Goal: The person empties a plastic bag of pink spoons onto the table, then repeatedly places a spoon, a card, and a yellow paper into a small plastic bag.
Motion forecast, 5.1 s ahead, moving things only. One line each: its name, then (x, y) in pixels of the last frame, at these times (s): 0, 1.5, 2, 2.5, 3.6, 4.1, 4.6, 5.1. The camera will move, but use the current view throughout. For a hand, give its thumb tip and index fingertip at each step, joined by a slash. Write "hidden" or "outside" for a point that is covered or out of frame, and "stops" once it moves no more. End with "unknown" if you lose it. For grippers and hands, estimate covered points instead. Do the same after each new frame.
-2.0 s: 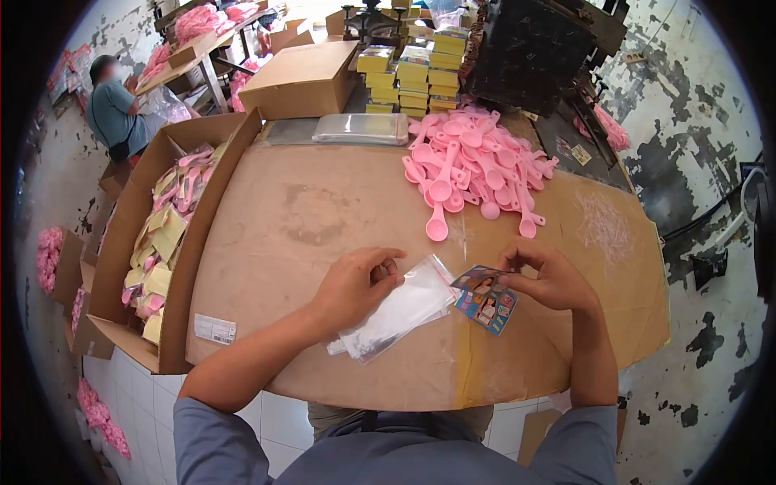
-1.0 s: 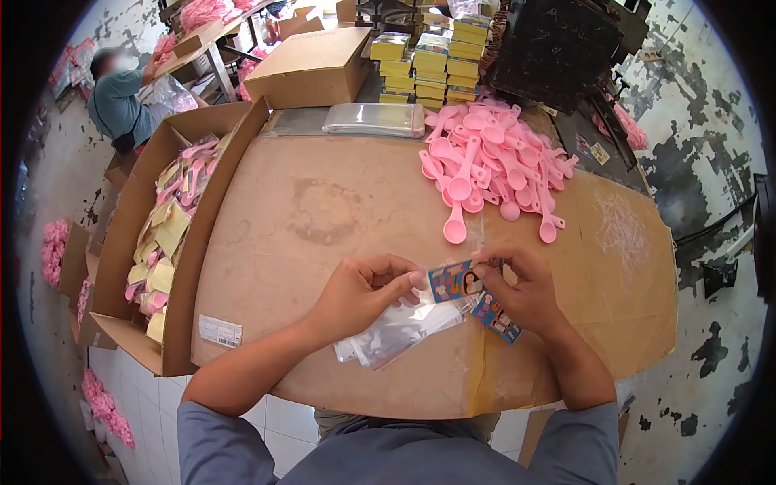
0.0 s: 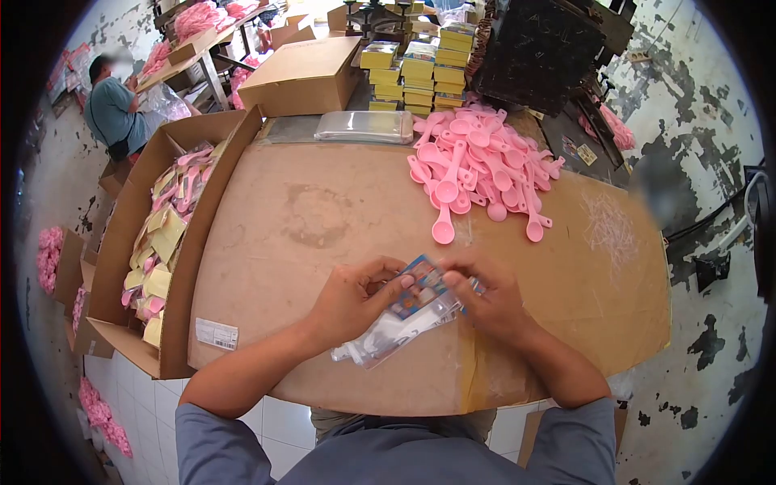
blue picture card with yellow back: (417, 286) (390, 302) (389, 291) (395, 329) (400, 325) (404, 337) (400, 312) (406, 306)
small clear plastic bag: (406, 306) (392, 310) (390, 297) (393, 327) (400, 321) (401, 327) (396, 315) (404, 310)
pink plastic spoon: hidden hidden (444, 249) (399, 318) hidden hidden hidden (392, 340)
pile of pink spoons: (483, 164) (462, 187) (469, 181) stops
left hand: (408, 285)/(411, 278) (397, 273)/(404, 268) (392, 263)/(400, 253) (409, 293)/(421, 281) (399, 291)/(414, 267) (413, 315)/(416, 260) (402, 282)/(410, 255) (393, 268)/(405, 271)
right hand: (444, 282)/(439, 268) (479, 187)/(473, 172) (459, 256)/(443, 239) (415, 284)/(373, 254) (439, 259)/(434, 239) (427, 275)/(426, 261) (628, 223)/(624, 218) (582, 217)/(575, 207)

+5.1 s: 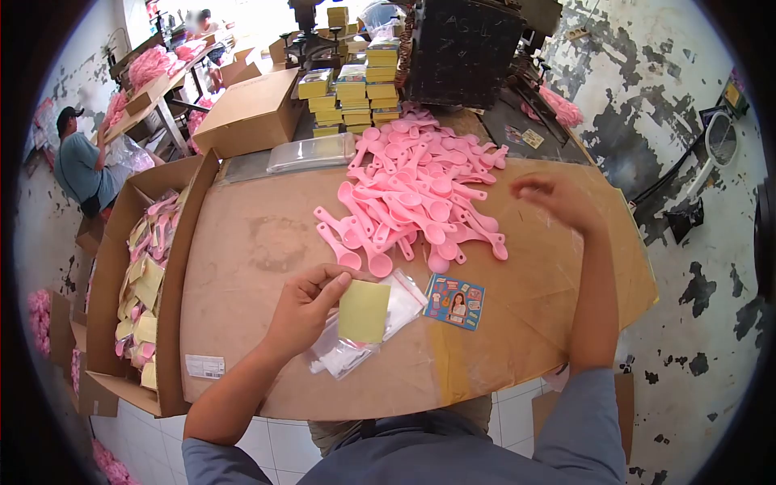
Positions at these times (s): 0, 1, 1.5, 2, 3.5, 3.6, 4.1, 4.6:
blue picture card with yellow back: (364, 310) (379, 306) (386, 311) (385, 308) hidden hidden hidden hidden
small clear plastic bag: (363, 314) (378, 309) (387, 313) (385, 311) hidden hidden hidden hidden
pink plastic spoon: (356, 343) (378, 341) (386, 345) (383, 343) hidden hidden hidden hidden
blue picture card with yellow back: (455, 302) (455, 302) (455, 302) (455, 302) (450, 304) (451, 303) (402, 313) (401, 292)
small clear plastic bag: hidden hidden hidden hidden (371, 322) (369, 321) (354, 323) (342, 326)
left hand: (344, 277)/(358, 279) (353, 283)/(364, 277) (359, 291)/(370, 283) (356, 292)/(368, 278) (367, 308)/(353, 288) (370, 304)/(357, 288) (352, 294)/(349, 293) (348, 289)/(352, 269)
right hand: (525, 198)/(518, 190) (393, 280)/(384, 270) (403, 281)/(395, 276) (411, 277)/(397, 275) (464, 299)/(466, 281) (467, 295)/(469, 279) (417, 313)/(403, 301) (411, 295)/(402, 269)

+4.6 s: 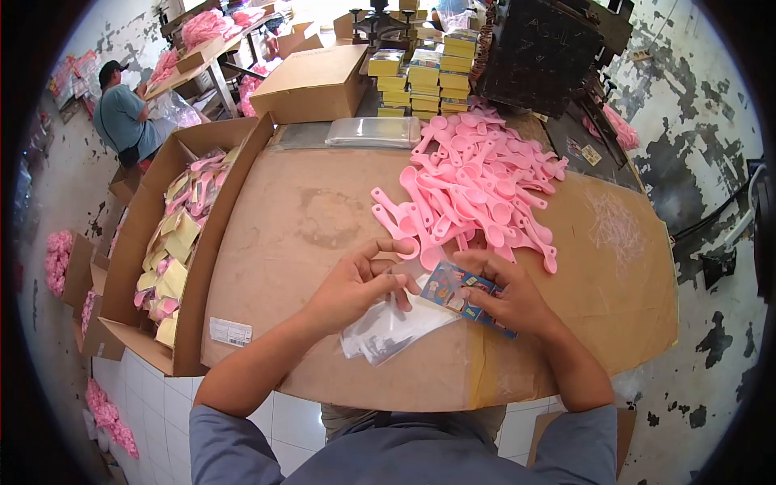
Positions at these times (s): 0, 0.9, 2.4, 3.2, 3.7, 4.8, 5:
blue picture card with yellow back: (458, 290) (440, 282) (414, 336) (413, 341) (412, 345) (406, 357) (404, 355)
small clear plastic bag: (390, 315) (411, 315) (418, 331) (429, 322) (413, 335) (404, 350) (404, 347)
pink plastic spoon: hidden hidden (459, 283) (436, 325) (389, 365) (379, 374) (378, 373)
left hand: (405, 278)/(411, 258) (421, 296)/(425, 269) (429, 307)/(437, 299) (432, 343)/(443, 286) (415, 310)/(421, 273) (420, 321)/(428, 279) (425, 321)/(434, 278)
right hand: (465, 293)/(460, 266) (470, 282)/(468, 260) (470, 283)/(484, 245) (472, 301)/(467, 289) (449, 278)/(448, 260) (437, 303)/(440, 291) (448, 277)/(460, 269)

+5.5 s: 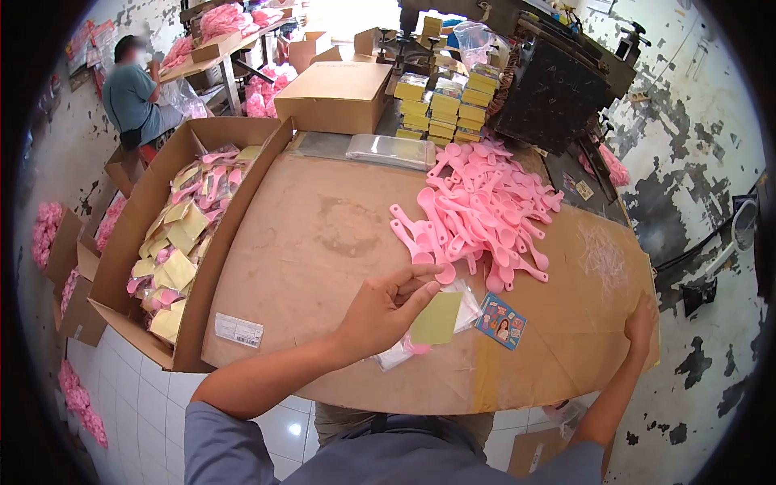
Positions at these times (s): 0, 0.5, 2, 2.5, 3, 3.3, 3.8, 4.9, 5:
blue picture card with yellow back: (436, 318) (433, 327) (451, 315) (452, 321) (451, 323) (453, 317) (315, 254) hidden hidden
small clear plastic bag: (434, 320) (432, 326) (451, 315) (453, 319) (451, 323) (453, 318) (321, 261) hidden hidden
pink plastic spoon: (418, 346) (419, 355) (443, 345) (442, 350) (442, 353) (445, 349) (343, 290) hidden hidden
blue picture card with yellow back: (501, 321) (501, 321) (501, 321) (501, 321) (501, 321) (501, 321) (501, 321) (480, 332) (470, 329)
left hand: (435, 291)/(440, 271) (432, 292)/(438, 268) (437, 294)/(445, 287) (433, 298)/(446, 287) (433, 294)/(444, 290) (435, 295)/(444, 285) (298, 278)/(313, 257) (431, 309)/(421, 302) (428, 305)/(418, 299)
right hand: (632, 295)/(639, 280) (510, 309)/(512, 286) (471, 296)/(464, 279) (478, 299)/(472, 290) (476, 303)/(469, 294) (475, 304)/(469, 282) (509, 307)/(510, 284) (489, 332)/(483, 323) (476, 333)/(472, 322)

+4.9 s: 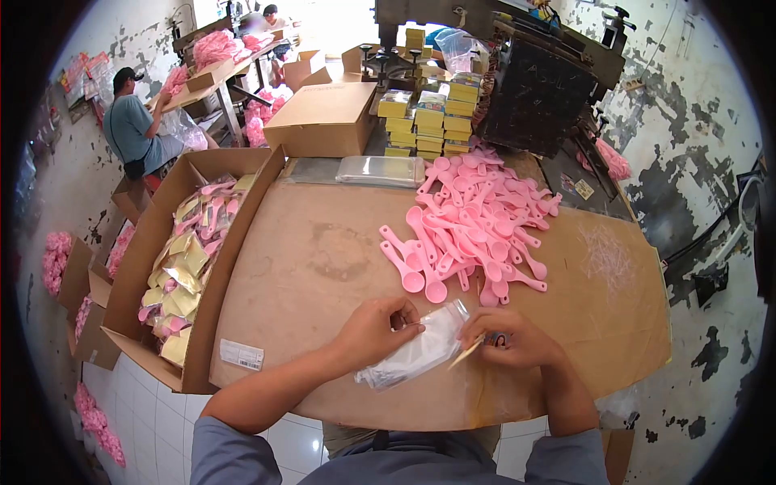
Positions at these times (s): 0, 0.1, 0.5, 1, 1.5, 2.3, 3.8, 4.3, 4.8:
blue picture card with yellow back: (468, 350) (460, 347) (455, 341) (456, 341) (457, 339) (477, 303) (415, 334) (413, 326) (415, 342)
small clear plastic bag: (415, 346) (411, 344) (405, 346) (392, 349) (396, 342) (416, 348) (417, 343) (411, 337) (414, 346)
pink plastic spoon: hidden hidden hidden hidden hidden hidden (493, 288) (483, 267) (448, 290)
left hand: (420, 329)/(411, 322) (417, 325)/(408, 320) (415, 321)/(415, 309) (422, 311)/(428, 305) (417, 302)/(424, 302) (429, 322)/(432, 311) (427, 323)/(433, 306) (423, 308)/(426, 297) (427, 320)/(433, 310)
right hand: (479, 350)/(471, 342) (467, 351)/(463, 340) (461, 346)/(457, 330) (458, 347)/(455, 332) (459, 345)/(456, 333) (485, 307)/(489, 285) (493, 290)/(491, 279) (480, 271)/(483, 231) (447, 295)/(461, 245)

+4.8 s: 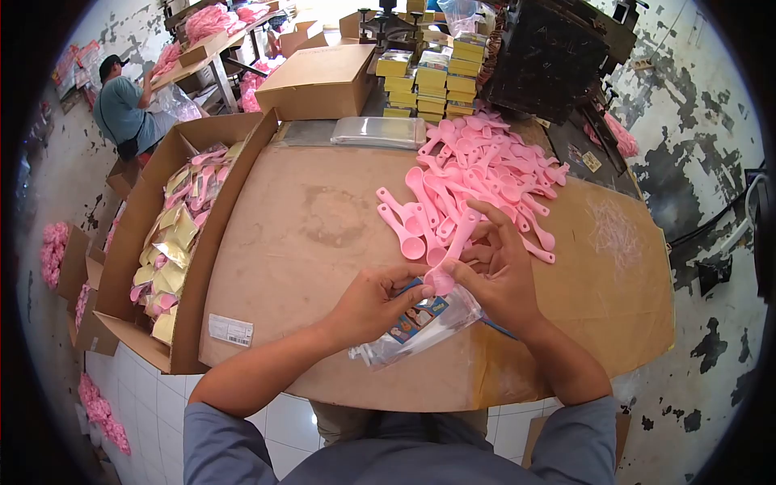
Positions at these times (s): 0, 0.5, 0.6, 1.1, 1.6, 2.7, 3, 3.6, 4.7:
blue picture card with yellow back: (415, 314) (411, 336) (413, 323) (435, 332) (417, 345) (443, 315) (443, 308) (443, 309) (437, 316)
small clear plastic bag: (413, 319) (410, 334) (428, 325) (432, 326) (417, 337) (442, 316) (443, 309) (443, 309) (437, 317)
pink plastic spoon: (452, 256) (410, 339) (436, 330) hidden hidden hidden hidden hidden (429, 353)
left hand: (428, 290)/(435, 279) (431, 303)/(446, 292) (432, 298)/(442, 268) (427, 304)/(440, 269) (426, 315)/(434, 261) (426, 284)/(435, 278) (425, 283)/(436, 276) (424, 285)/(434, 273) (415, 291)/(427, 279)
right hand: (452, 262)/(467, 206) (450, 309)/(437, 302) (464, 314)/(455, 305) (465, 289)/(460, 274) (445, 284)/(446, 266) (470, 308)/(466, 275) (460, 291)/(452, 274) (465, 282)/(454, 274) (457, 293)/(449, 275)

